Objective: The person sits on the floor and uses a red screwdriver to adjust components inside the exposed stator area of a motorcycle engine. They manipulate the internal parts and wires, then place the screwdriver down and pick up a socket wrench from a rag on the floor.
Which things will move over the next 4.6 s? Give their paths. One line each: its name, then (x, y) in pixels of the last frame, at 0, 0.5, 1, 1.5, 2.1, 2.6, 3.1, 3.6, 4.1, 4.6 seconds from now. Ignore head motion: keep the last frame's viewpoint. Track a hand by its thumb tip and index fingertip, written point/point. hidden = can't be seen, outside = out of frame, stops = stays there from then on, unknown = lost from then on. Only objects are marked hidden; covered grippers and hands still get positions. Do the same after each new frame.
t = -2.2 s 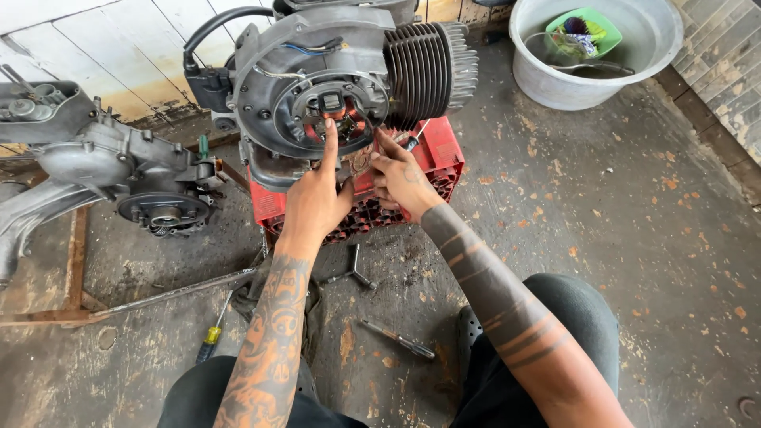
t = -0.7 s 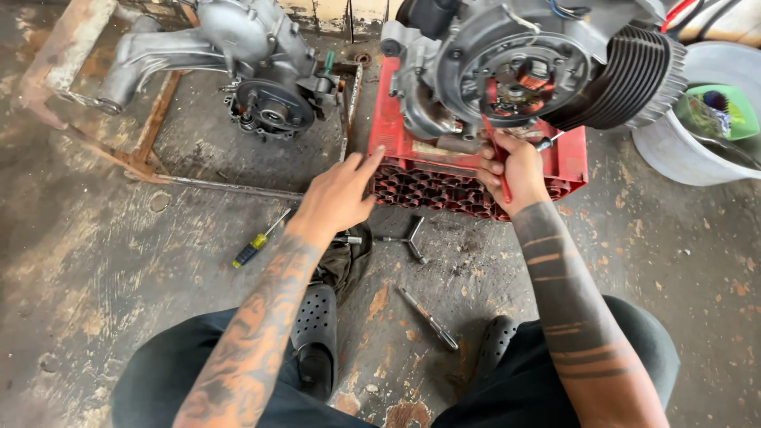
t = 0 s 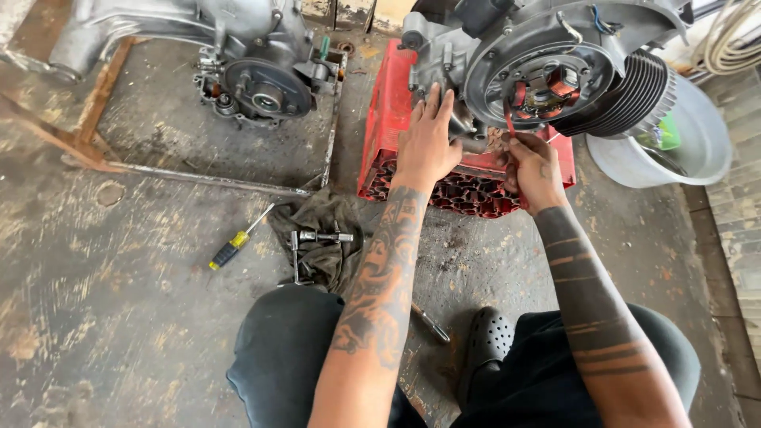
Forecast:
pink toothbrush with dark bristles: (511, 131) (549, 125) (582, 112) (486, 237) (459, 306) (422, 308) (389, 322) (402, 326) (396, 330) (394, 340)
left hand: (457, 143)/(449, 93) (455, 145)/(451, 102) (442, 147)/(445, 110) (368, 207)/(372, 179) (305, 294)/(307, 274) (293, 311)/(298, 296) (292, 315)/(293, 294) (293, 318)/(294, 298) (290, 319)/(291, 298) (285, 321)/(286, 300)
right hand: (513, 139)/(508, 137) (555, 153)/(554, 142) (584, 134)/(582, 136) (489, 255)/(490, 248) (460, 317)/(462, 306) (427, 315)/(427, 304) (403, 333)/(388, 317) (412, 335)/(405, 323) (406, 342)/(398, 327) (397, 343)/(404, 337)

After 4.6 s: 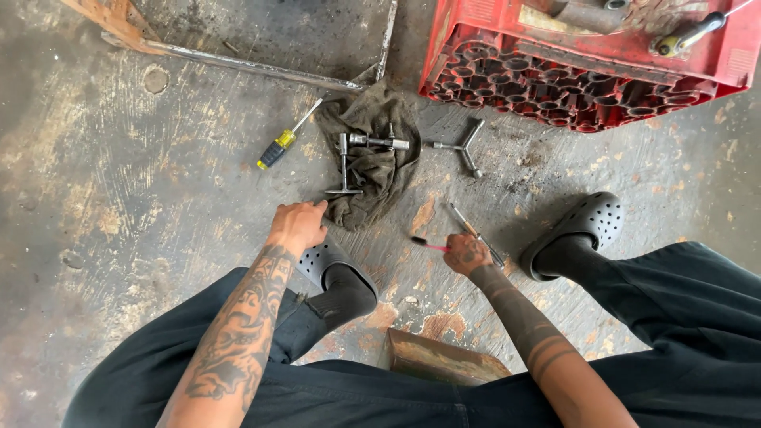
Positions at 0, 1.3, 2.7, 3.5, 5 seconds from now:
pink toothbrush with dark bristles: (439, 248) (407, 209) stops
T-handle socket wrench: (344, 164) (343, 153) (332, 147) (332, 142) (324, 151)
thick chrome socket puller tool: (378, 141) (378, 141) (362, 125) (366, 118) (366, 118)
dirty olive rag: (371, 157) (371, 157) (371, 157) (371, 157) (374, 140)
small slim metal wrench: hidden hidden hidden (348, 138) (367, 144)
left hand: (322, 227)/(323, 204) (344, 181)/(334, 170) (348, 174)/(334, 160) (350, 169)/(343, 159) (360, 187)/(352, 172)
right hand: (442, 253)/(450, 247) (446, 258)/(443, 248) (399, 151)/(391, 123) (373, 157)/(369, 147) (363, 167)/(369, 158)

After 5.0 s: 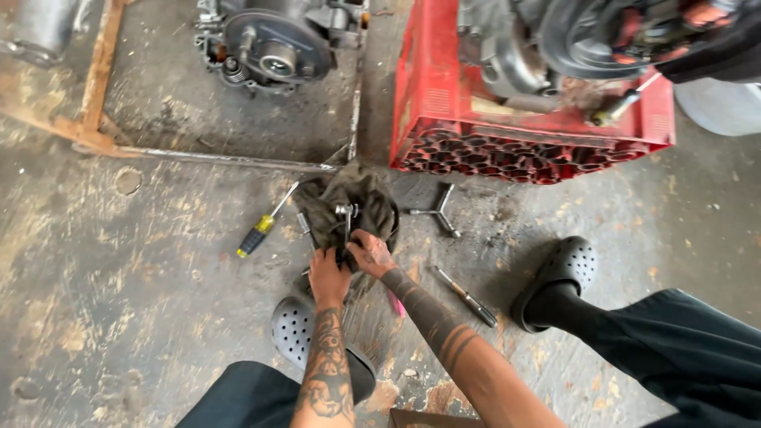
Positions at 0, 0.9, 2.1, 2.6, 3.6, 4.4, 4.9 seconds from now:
pink toothbrush with dark bristles: (396, 303) (396, 303) (396, 303) (396, 282) (429, 214) stops
T-handle socket wrench: (308, 231) (308, 231) (308, 231) (308, 231) (315, 231) (301, 206) (329, 214)
thick chrome socket puller tool: (345, 210) (345, 210) (345, 210) (345, 210) (360, 202) (369, 208) (372, 192)
small slim metal wrench: (348, 225) (467, 241) hidden (409, 235) stops
left hand: (345, 266)/(335, 252) (374, 259)/(368, 236) (352, 264)/(354, 251) (363, 264)/(369, 247) (325, 252)/(305, 247) (313, 232)/(302, 224) (338, 238)/(329, 227)
right hand: (346, 246)/(351, 237) (470, 254)/(464, 252) (370, 229)/(365, 196) (393, 294)/(399, 265) (382, 225)/(378, 204) (383, 225)/(383, 211) (376, 214)/(383, 202)

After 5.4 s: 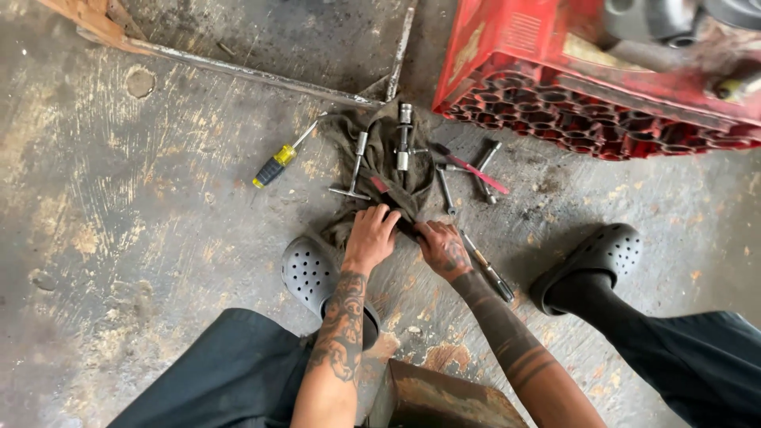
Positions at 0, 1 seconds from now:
dirty olive rag: (383, 178) (401, 205)
left hand: (392, 226)/(396, 215) (437, 224)/(433, 218)
right hand: (419, 240)/(415, 227) (494, 256)/(498, 244)

